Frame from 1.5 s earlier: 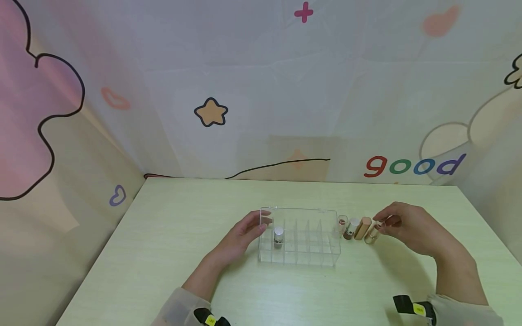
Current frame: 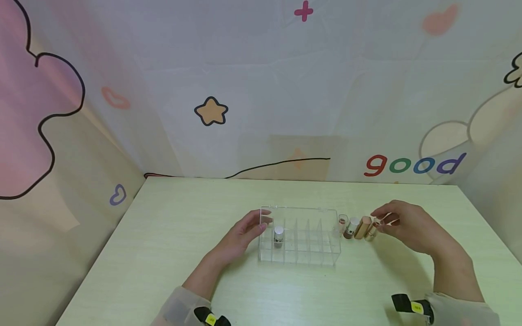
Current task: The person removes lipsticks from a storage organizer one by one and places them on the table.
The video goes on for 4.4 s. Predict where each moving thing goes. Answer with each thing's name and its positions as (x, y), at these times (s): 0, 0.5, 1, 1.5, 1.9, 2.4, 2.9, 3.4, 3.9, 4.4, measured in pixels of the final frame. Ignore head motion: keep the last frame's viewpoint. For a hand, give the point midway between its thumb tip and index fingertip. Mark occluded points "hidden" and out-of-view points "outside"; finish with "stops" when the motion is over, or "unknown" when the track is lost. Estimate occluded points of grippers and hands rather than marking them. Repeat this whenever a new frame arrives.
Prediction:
right hand: (368, 219) (368, 218) (367, 216) (366, 213) (361, 212) (355, 212) (341, 212) (327, 216) (313, 222) (308, 225)

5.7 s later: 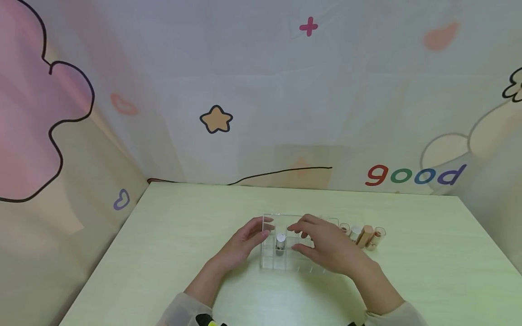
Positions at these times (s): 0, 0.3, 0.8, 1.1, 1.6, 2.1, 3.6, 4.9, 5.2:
white-capped lipstick with brown base: (281, 244) (281, 244) (281, 244) (281, 244) (280, 245) (280, 245) (284, 236) (304, 230) (310, 229)
right hand: (292, 235) (289, 235) (283, 235) (281, 236) (281, 238) (280, 237) (286, 229) (308, 221) (313, 220)

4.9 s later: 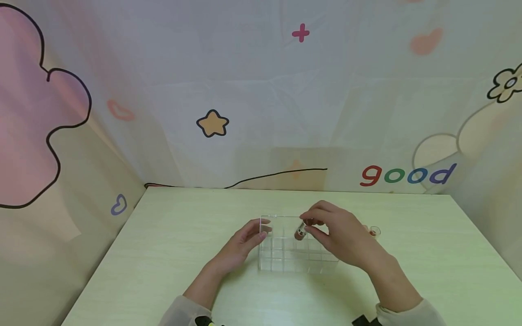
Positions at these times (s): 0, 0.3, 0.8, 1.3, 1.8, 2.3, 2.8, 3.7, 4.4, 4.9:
white-capped lipstick with brown base: (301, 231) (306, 229) (316, 227) (324, 225) (337, 225) (347, 228) (353, 235) (354, 246) (351, 251) (348, 252)
right hand: (304, 222) (309, 221) (319, 219) (326, 217) (338, 218) (348, 220) (352, 226) (350, 237) (347, 241) (345, 243)

